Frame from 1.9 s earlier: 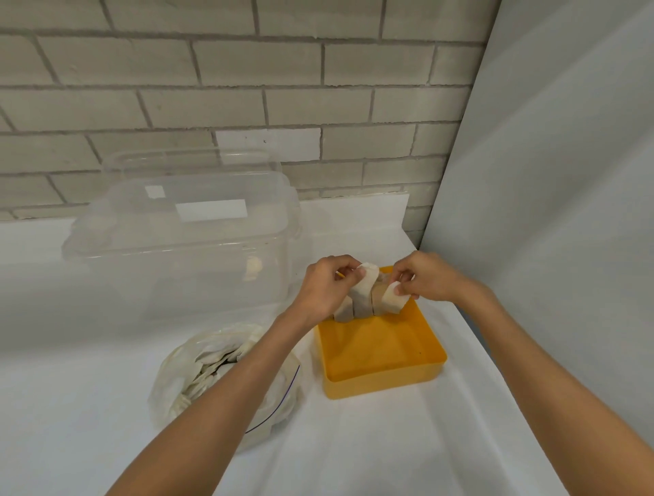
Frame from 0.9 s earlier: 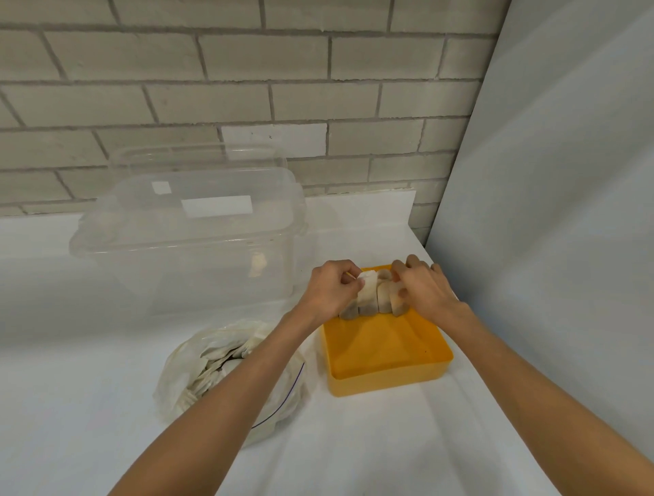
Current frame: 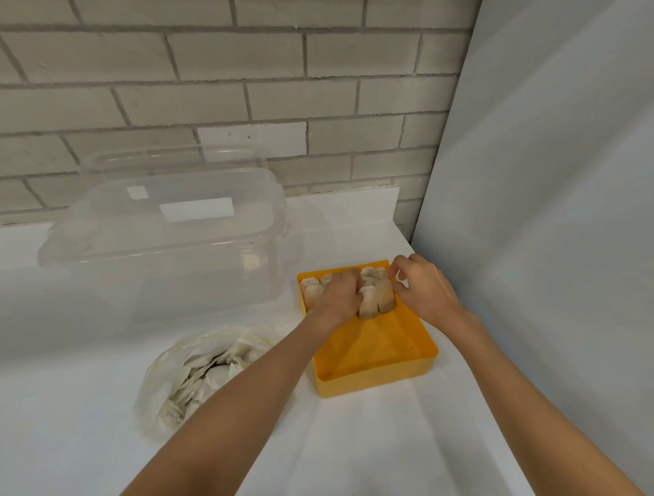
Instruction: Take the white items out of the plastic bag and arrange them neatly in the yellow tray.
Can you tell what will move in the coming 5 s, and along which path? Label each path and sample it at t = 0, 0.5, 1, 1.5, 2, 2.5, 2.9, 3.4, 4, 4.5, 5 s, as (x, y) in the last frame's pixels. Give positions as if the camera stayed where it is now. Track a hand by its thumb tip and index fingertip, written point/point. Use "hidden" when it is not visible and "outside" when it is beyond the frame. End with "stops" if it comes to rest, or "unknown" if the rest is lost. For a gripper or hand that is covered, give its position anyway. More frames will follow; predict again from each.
white tea bag: hidden hidden hidden hidden (245, 325) (269, 306) (345, 290) (353, 307) stops
white tea bag: hidden hidden hidden hidden (235, 345) (256, 330) (275, 338) (270, 347) (306, 297) (338, 318) (336, 309)
left hand: (360, 289)/(360, 287) (344, 280)/(349, 270) (235, 339)/(245, 339) (221, 370)/(233, 363) (254, 344)/(250, 322) (265, 338)/(270, 323) (279, 325)/(295, 333) (276, 326)/(289, 335) (304, 280)/(307, 278) (339, 301)/(340, 300) (328, 285)/(331, 280)
right hand: (394, 277)/(390, 272) (376, 269)/(368, 265) (266, 332)/(257, 332) (246, 353)/(252, 358) (238, 317)/(245, 316) (262, 305)/(261, 300) (350, 278)/(341, 277) (354, 292)/(349, 296) (359, 287)/(352, 273) (373, 292)/(364, 277) (373, 293)/(365, 278)

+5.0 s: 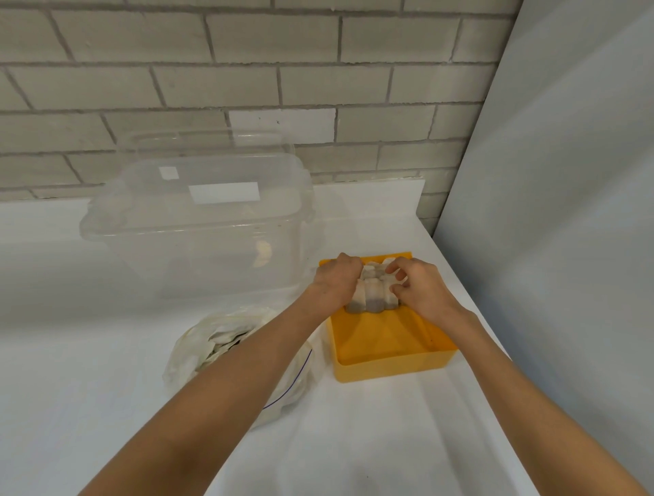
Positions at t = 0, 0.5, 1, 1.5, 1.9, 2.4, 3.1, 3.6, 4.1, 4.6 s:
white tea bag: hidden hidden hidden hidden hidden (255, 316) (256, 307) (260, 311) (267, 303) (338, 288)
white tea bag: hidden hidden hidden hidden hidden (249, 326) (251, 313) (256, 318) (265, 312) (273, 311)
left hand: (350, 273)/(352, 268) (343, 276)/(353, 265) (307, 295)/(310, 290) (233, 343)/(254, 340) (244, 344)/(251, 336) (245, 327)/(252, 322) (249, 303)/(260, 310) (254, 313)/(273, 304) (263, 312)/(281, 303) (276, 313)/(289, 305)
right hand: (395, 283)/(387, 268) (392, 283)/(385, 269) (335, 284)/(324, 282) (273, 337)/(262, 348) (269, 350)/(260, 354) (267, 309)/(267, 308) (258, 312)/(240, 303) (263, 292)/(249, 278) (270, 285)/(271, 283) (344, 275)/(340, 274)

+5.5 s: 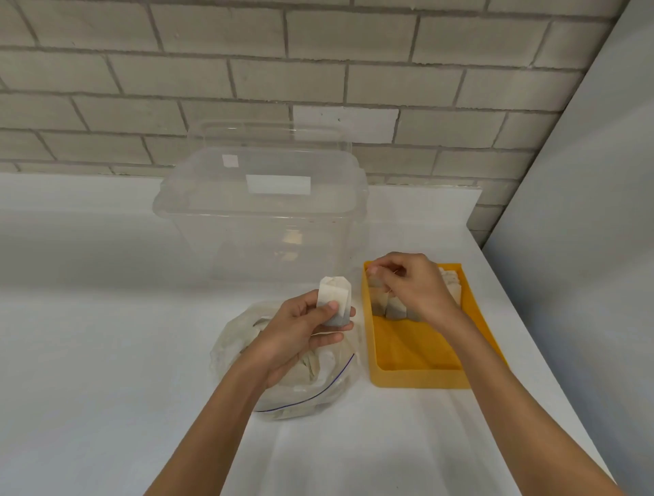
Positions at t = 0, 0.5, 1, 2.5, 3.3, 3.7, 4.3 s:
white tea bag: (334, 301) (375, 289) (406, 281) (419, 309) (380, 308) stops
left hand: (337, 302)/(348, 299) (376, 276)/(388, 286) (410, 263)/(410, 259) (380, 271)/(381, 261) (368, 270)/(370, 266) (365, 273)/(369, 267) (294, 314)/(297, 317)
right hand: (375, 267)/(368, 267) (379, 272)/(375, 271) (413, 262)/(409, 263) (426, 295)/(422, 291) (386, 295)/(383, 295) (388, 297)/(390, 288) (316, 321)/(299, 323)

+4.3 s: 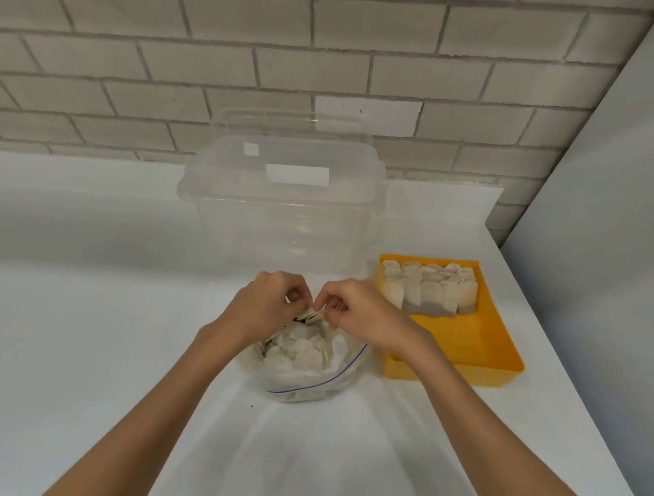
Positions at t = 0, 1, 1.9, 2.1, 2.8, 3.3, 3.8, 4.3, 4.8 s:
white tea bag: hidden (316, 304) (389, 259) (420, 267) (412, 300) stops
white tea bag: hidden (310, 295) (333, 269) (347, 268) (368, 267) (413, 254) (447, 296) (437, 311) (435, 304)
left hand: (308, 301)/(311, 305) (319, 274)/(316, 263) (333, 253)/(335, 248) (346, 253)/(350, 247) (345, 257)/(375, 250) (406, 240)/(408, 242) (443, 272)/(454, 276) (436, 291)/(445, 295) (437, 270)/(445, 261)
right hand: (330, 309)/(313, 310) (302, 322)/(310, 278) (393, 261)/(388, 262) (425, 265)/(423, 265) (418, 304)/(421, 299) (443, 293)/(434, 289) (475, 288)/(463, 279) (483, 300)/(470, 294) (475, 298)/(461, 289)

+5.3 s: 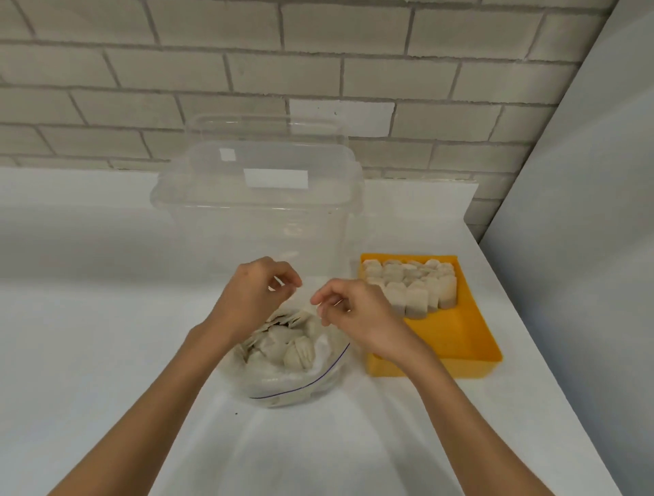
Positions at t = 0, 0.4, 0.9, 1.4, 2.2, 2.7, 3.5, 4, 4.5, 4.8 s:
white tea bag: hidden hidden hidden hidden (300, 320) (290, 306) (331, 255) (444, 281) (438, 304) (436, 303)
white tea bag: hidden hidden hidden hidden (291, 312) (279, 311) (315, 272) (369, 266) (362, 270) (363, 270)
left hand: (293, 288)/(302, 287) (271, 346)/(275, 300) (273, 353)/(261, 306) (277, 302)/(285, 288) (280, 302)/(283, 301) (269, 295)/(271, 299) (309, 255)/(314, 258) (364, 245)/(369, 248) (355, 251)/(361, 253) (357, 252)/(363, 255)
right hand: (327, 308)/(310, 305) (312, 360)/(287, 286) (316, 330)/(305, 315) (318, 308)/(307, 308) (311, 314)/(307, 310) (295, 301)/(296, 303) (336, 254)/(338, 229) (444, 268)/(443, 271) (445, 290)/(438, 291) (448, 289)/(440, 290)

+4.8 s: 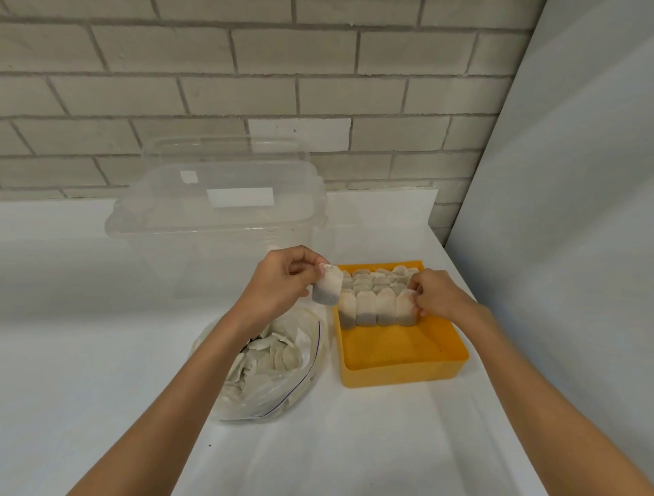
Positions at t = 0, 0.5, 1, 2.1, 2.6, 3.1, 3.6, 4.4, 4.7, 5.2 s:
white tea bag: (327, 284) (393, 286) (425, 305) (417, 312) stops
white tea bag: hidden hidden hidden hidden hidden (285, 324) (268, 310) (242, 328) (240, 319) (313, 285)
white tea bag: hidden hidden hidden hidden hidden hidden hidden (274, 346) (279, 320) (345, 271)
left hand: (322, 266)/(328, 268) (380, 273)/(383, 274) (410, 296)/(414, 293) (350, 268)/(352, 265) (260, 333)/(270, 335) (257, 324)/(266, 316) (276, 317)/(267, 298) (229, 317)/(237, 310) (226, 306)/(234, 300) (308, 272)/(314, 270)
right hand: (416, 293)/(410, 295) (434, 275)/(429, 266) (442, 293)/(430, 288) (389, 274)/(377, 269) (290, 329)/(279, 324) (289, 312)/(286, 314) (264, 301)/(264, 296) (279, 341)/(269, 344) (286, 305)/(281, 306) (355, 256)/(348, 251)

